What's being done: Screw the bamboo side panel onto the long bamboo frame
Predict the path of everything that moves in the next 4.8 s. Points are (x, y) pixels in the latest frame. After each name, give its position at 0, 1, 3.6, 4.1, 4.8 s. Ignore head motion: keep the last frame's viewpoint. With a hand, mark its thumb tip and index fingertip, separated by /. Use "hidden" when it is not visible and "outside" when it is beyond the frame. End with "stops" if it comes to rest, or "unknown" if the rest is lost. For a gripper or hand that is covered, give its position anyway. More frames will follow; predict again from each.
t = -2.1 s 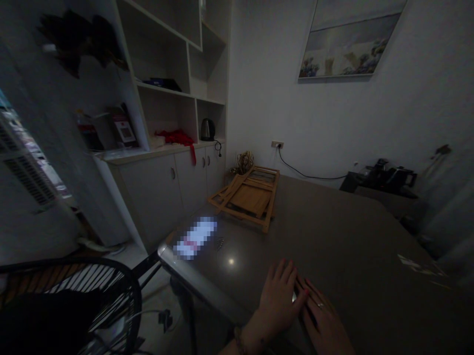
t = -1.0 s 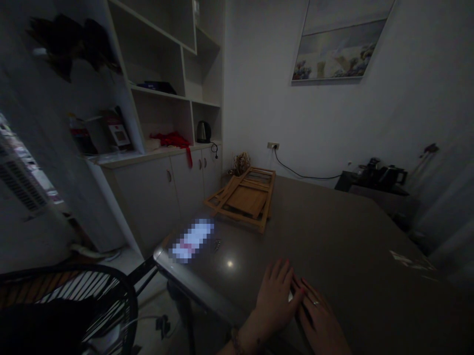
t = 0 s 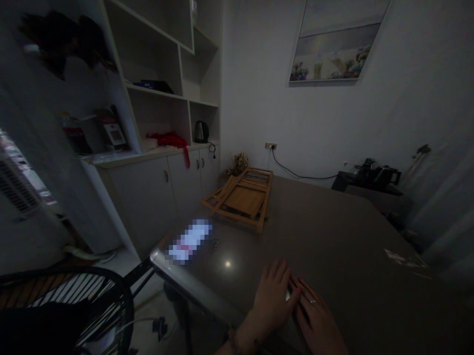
long ladder-like bamboo frame: (246, 192) (246, 192) (266, 184) (358, 179) (457, 269)
left hand: (301, 291)/(293, 269) (287, 294)/(284, 268) (256, 283)/(260, 265) (246, 274)/(251, 254) (254, 202)/(240, 190)
right hand: (296, 302)/(287, 281) (294, 301)/(285, 283) (282, 196)/(280, 196) (443, 184)/(433, 203) outside

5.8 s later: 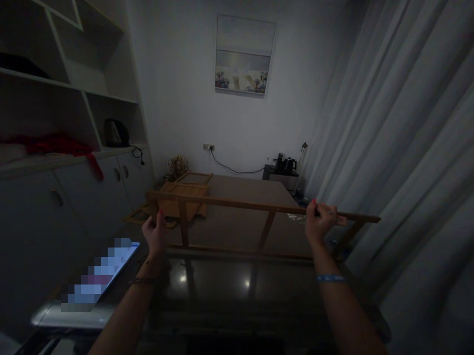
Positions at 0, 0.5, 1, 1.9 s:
right hand: (312, 202)/(309, 214) (309, 203)/(306, 215) (307, 203)/(303, 213) (191, 282)/(199, 255)

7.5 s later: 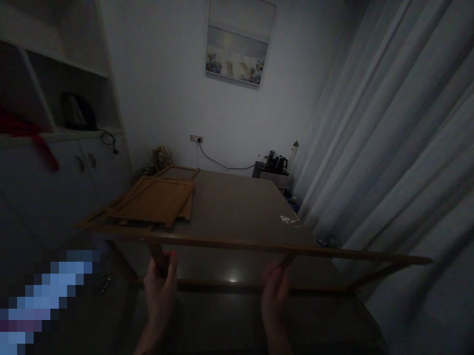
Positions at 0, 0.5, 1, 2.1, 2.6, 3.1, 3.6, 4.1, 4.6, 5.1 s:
long ladder-like bamboo frame: (267, 268) (260, 259) (253, 253) (245, 260) (245, 261) (248, 260) (246, 260) (254, 260) (260, 265) (264, 263)
solid bamboo side panel: (163, 200) (163, 200) (163, 200) (163, 200) (163, 200) (163, 200) (163, 196) (201, 176) (217, 193) (203, 206)
left hand: (177, 254)/(172, 257) (171, 253)/(173, 253) (153, 264)/(155, 251) (119, 233)/(136, 242) (115, 234)/(136, 242) (115, 235)/(137, 240) (117, 235)/(135, 243) (117, 235)/(134, 245) (116, 235)/(132, 246) (112, 235)/(129, 245)
right hand: (277, 268)/(270, 269) (275, 265)/(268, 272) (272, 256)/(265, 263) unknown

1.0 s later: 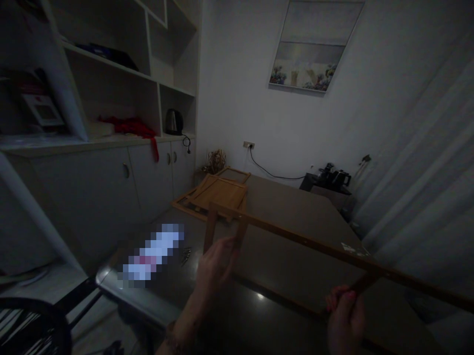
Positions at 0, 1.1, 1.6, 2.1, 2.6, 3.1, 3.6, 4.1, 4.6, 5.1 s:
long ladder-like bamboo frame: (330, 278) (328, 283) (332, 284) (335, 285) (330, 284) (339, 287) (343, 296) (350, 295) (350, 301) (351, 302)
solid bamboo side panel: (224, 195) (224, 195) (224, 195) (224, 195) (225, 194) (262, 182) (276, 202) (261, 211) (257, 213) (255, 211)
left hand: (231, 253)/(232, 242) (212, 219)/(219, 230) (211, 219)/(219, 230) (210, 220)/(219, 228) (211, 221)/(218, 230) (210, 221)/(217, 232) (209, 221)/(215, 232) (209, 220)/(215, 230) (209, 220)/(211, 220) (246, 212)/(243, 217)

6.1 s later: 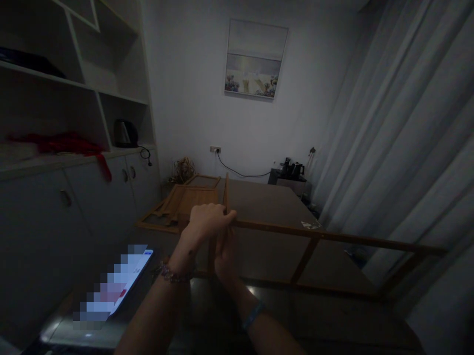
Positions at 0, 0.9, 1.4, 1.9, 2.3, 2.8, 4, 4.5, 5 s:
left hand: (234, 213)/(225, 219) (230, 216)/(225, 224) (231, 214)/(223, 222) (229, 217)/(224, 222) (230, 214)/(223, 222) (228, 215)/(225, 222) (238, 209)/(230, 216) (245, 231)/(245, 221) (234, 231)/(229, 219)
right hand: (221, 241)/(225, 224) (225, 247)/(228, 228) (330, 290)/(330, 297) (343, 305)/(346, 316) (332, 306)/(328, 311) (250, 258)/(247, 259) unknown

